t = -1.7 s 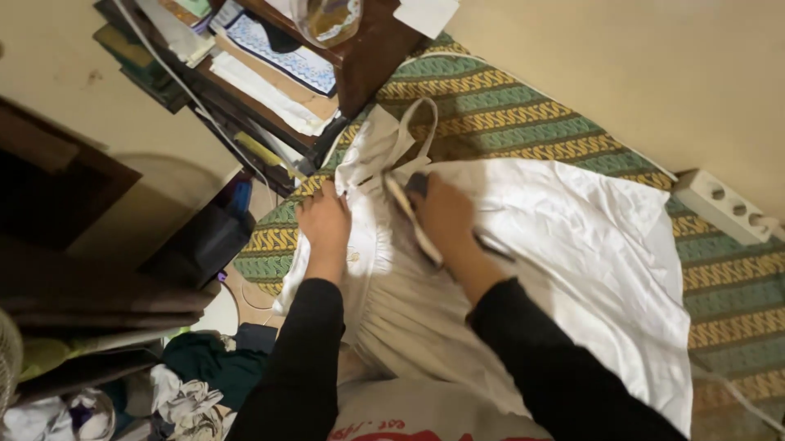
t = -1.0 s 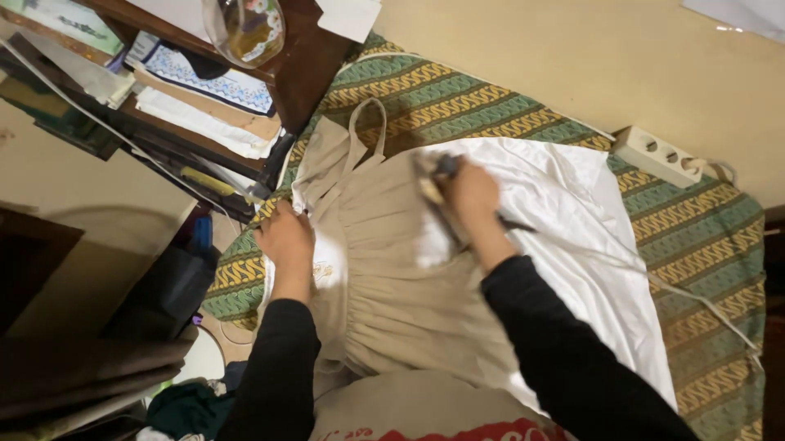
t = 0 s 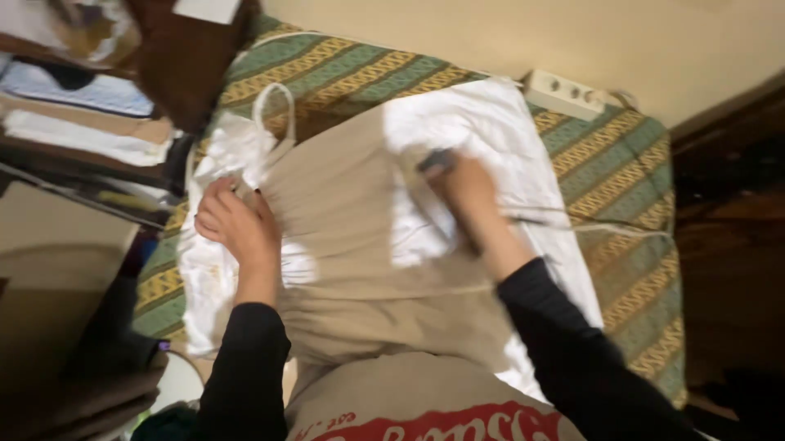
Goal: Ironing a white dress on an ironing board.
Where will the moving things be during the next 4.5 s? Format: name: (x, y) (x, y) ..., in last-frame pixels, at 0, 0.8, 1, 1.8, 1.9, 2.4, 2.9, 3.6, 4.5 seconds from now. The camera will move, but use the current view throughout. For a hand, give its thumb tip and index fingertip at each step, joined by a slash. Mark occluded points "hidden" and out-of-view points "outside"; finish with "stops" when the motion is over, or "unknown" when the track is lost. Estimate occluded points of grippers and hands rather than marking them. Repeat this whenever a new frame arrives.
grey electric iron: (438, 196) (491, 275) (557, 231) (569, 191) (514, 204) (480, 167) (422, 142) (487, 115) (503, 130)
white satin dress: (380, 233) (397, 225) (400, 230) (396, 232) (395, 229) (396, 231) (394, 235) (403, 232) (395, 228)
left hand: (261, 199)/(232, 187) (362, 224)/(360, 217) (360, 223)/(358, 218) (360, 216)/(356, 209) (354, 219)/(356, 208) (310, 220)/(305, 209) (279, 191)/(265, 189) (274, 185)/(267, 193) (280, 167)/(272, 178)
right hand: (433, 175)/(445, 167) (469, 259)/(485, 243) (535, 212)/(559, 208) (564, 168)/(588, 163) (502, 186)/(518, 172) (464, 146)/(486, 140) (419, 137)/(437, 128) (482, 100)/(504, 93) (494, 119)/(514, 116)

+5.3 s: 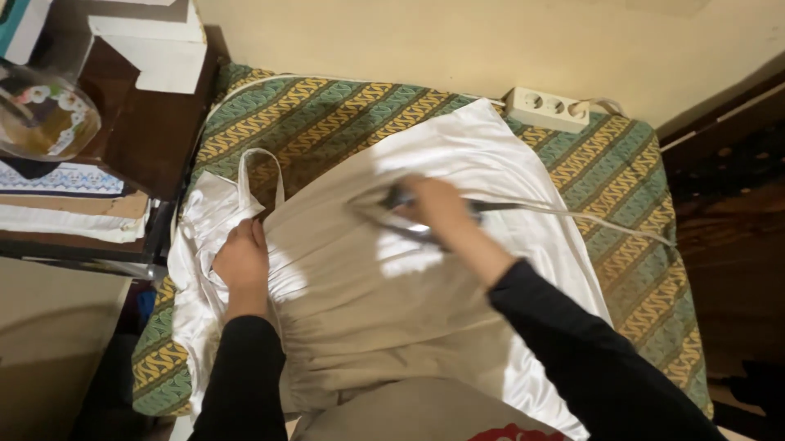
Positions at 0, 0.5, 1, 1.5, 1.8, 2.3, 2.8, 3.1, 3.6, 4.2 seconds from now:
grey electric iron: (402, 213) (426, 118) (431, 119) (482, 195) (591, 205) (607, 219) (511, 278) stops
white satin dress: (386, 282) (375, 271) (380, 259) (380, 273) (386, 287) (376, 284) (384, 263) (385, 254) (371, 226) (361, 231)
left hand: (257, 222)/(252, 230) (257, 220)/(254, 231) (255, 224)/(252, 232) (253, 224)/(247, 233) (256, 241)/(241, 241) (221, 365)/(191, 376) (300, 365)/(320, 342) (289, 361)/(303, 348) (233, 343)/(230, 339) (226, 273)/(213, 269)
right hand: (402, 211)/(400, 191) (431, 133)/(436, 116) (433, 132)/(452, 118) (477, 193)/(500, 182) (582, 177)/(613, 172) (596, 196)/(628, 168) (389, 422)/(381, 412) (367, 366)/(354, 370) (507, 270)/(492, 265) (537, 188)/(523, 189)

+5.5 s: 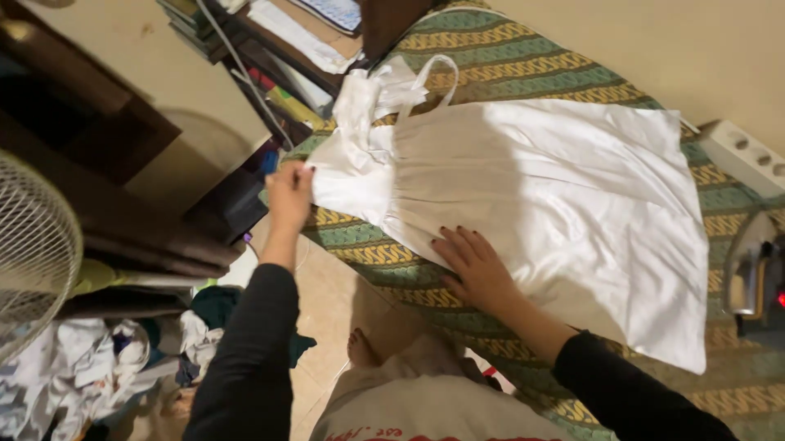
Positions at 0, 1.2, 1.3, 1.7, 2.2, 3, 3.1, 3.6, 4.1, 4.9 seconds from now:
grey electric iron: (758, 279) (747, 281) (753, 278) (624, 229) (340, 217) (404, 239) (416, 229) (567, 255) (582, 263) (543, 315)
white satin dress: (515, 202) (509, 185) (511, 183) (490, 198) (509, 200) (498, 201) (502, 202) (497, 201) (478, 194) (492, 194)
left hand: (314, 172)/(308, 170) (374, 191)/(361, 164) (330, 177)/(306, 163) (300, 178)/(281, 175) (270, 190)/(270, 189) (322, 193)/(319, 210) (329, 189)/(325, 207) (327, 190)/(322, 199) (331, 189)/(334, 207) (416, 217)/(416, 208)
right hand: (447, 282)/(439, 242) (764, 260)/outside (766, 248)/outside (602, 193)/(628, 172) (346, 205)/(353, 182) (410, 211)/(429, 195) (418, 204)/(439, 191) (568, 216)/(597, 212) (568, 227)/(581, 209) (502, 270)/(513, 249)

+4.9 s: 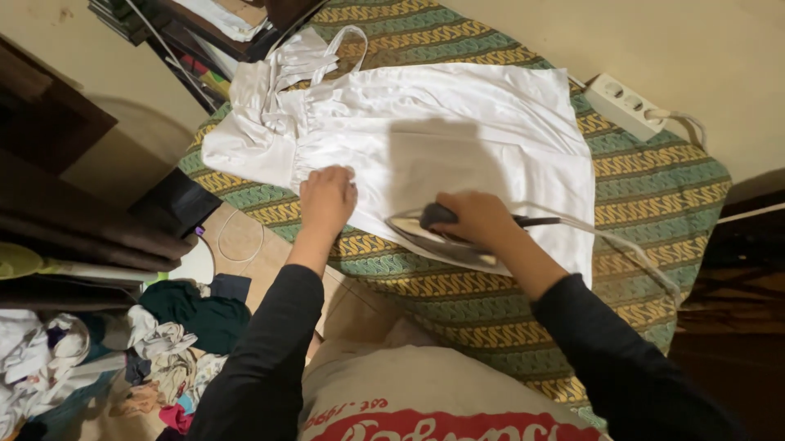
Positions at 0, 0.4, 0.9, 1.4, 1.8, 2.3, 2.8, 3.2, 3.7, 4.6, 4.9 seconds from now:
grey electric iron: (448, 235) (547, 240) (503, 177) (573, 210) (609, 202) (347, 207) (311, 180) (406, 178) (636, 228) stops
white satin dress: (417, 153) (416, 149) (410, 150) (400, 153) (404, 156) (425, 175) (429, 176) (450, 168) (443, 187) (407, 167) (424, 164)
left hand: (351, 186)/(349, 178) (364, 196)/(367, 184) (395, 174)/(398, 170) (394, 184)/(397, 172) (398, 190)/(398, 170) (265, 195)/(262, 180) (236, 185)/(216, 179) (252, 190)/(236, 178) (248, 192)/(232, 178) (255, 183)/(247, 165) (255, 183)/(239, 162)
right hand: (435, 224)/(444, 205) (536, 234)/(547, 215) (498, 160)/(521, 150) (577, 181)/(605, 182) (612, 172)/(642, 178) (343, 193)/(352, 165) (308, 173)/(324, 154) (409, 158)/(429, 146) (647, 199)/(680, 202) (242, 152)/(218, 146) (281, 122)/(273, 120)

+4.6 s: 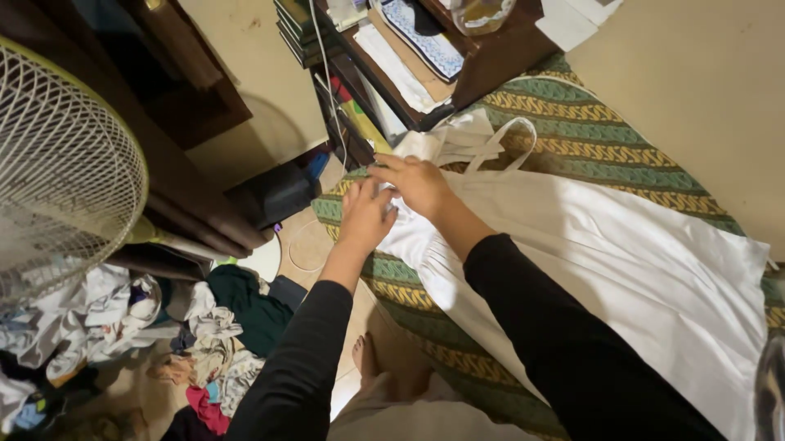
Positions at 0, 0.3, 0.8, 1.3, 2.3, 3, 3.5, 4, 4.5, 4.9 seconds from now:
grey electric iron: (771, 390) (771, 390) (771, 390) (771, 390) (771, 390) (771, 390) (771, 390) (771, 390) (771, 390) (775, 415)
white satin dress: (564, 263) (575, 263) (580, 269) (587, 275) (572, 292) (545, 292) (560, 306) (546, 301) (538, 283) (542, 305)
left hand: (395, 213)/(396, 194) (393, 211)/(388, 188) (396, 217)/(402, 204) (409, 211)/(420, 205) (496, 222)/(506, 213) (529, 209)/(534, 187) (515, 262)/(537, 254) (525, 289)/(557, 300) (530, 319)/(555, 328) (530, 290)/(534, 284)
right hand: (397, 182)/(380, 171) (438, 166)/(432, 162) (481, 253)/(472, 222) (482, 210)/(483, 198) (527, 242)/(527, 239) (645, 252)/(661, 217) (668, 364)/(666, 336) (685, 407)/(691, 375) (631, 396)/(629, 380) outside

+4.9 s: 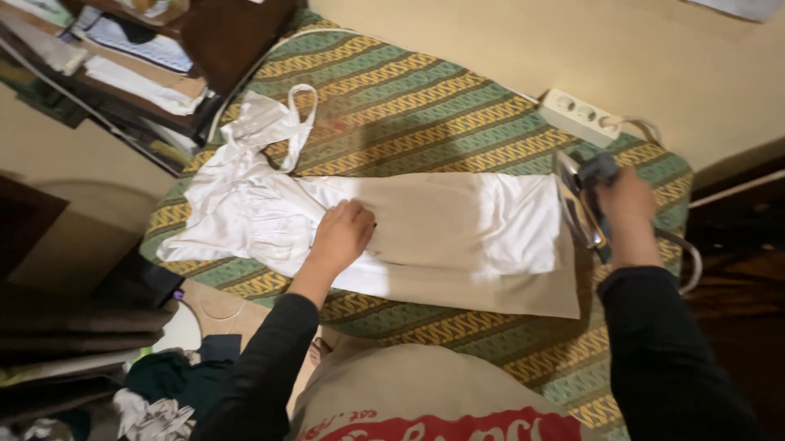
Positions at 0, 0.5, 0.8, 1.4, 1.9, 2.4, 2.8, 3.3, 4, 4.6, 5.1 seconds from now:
grey electric iron: (589, 202) (409, 205) (424, 225) (597, 227) (518, 236) (464, 230) (539, 243) (421, 231) (335, 219) (318, 189) (254, 223)
white satin dress: (386, 233) (366, 234) (370, 236) (383, 221) (366, 219) (371, 224) (361, 228) (361, 237) (394, 247) (394, 239) (411, 232)
left hand: (370, 227)/(370, 220) (335, 223)/(335, 201) (336, 220)/(327, 198) (393, 216)/(385, 189) (395, 216)/(384, 188) (392, 215)/(381, 187) (388, 215)/(374, 188) (269, 167)/(243, 143) (190, 200)/(194, 227) (227, 211)/(230, 225) (170, 222)/(174, 226)
right hand: (596, 186)/(624, 174) (413, 179)/(432, 169) (432, 198)/(446, 190) (606, 207)/(623, 203) (539, 225)/(547, 217) (488, 214)/(498, 199) (564, 215)/(579, 214) (432, 213)/(433, 186) (346, 200)/(346, 174) (338, 169)/(337, 145) (274, 210)/(261, 197)

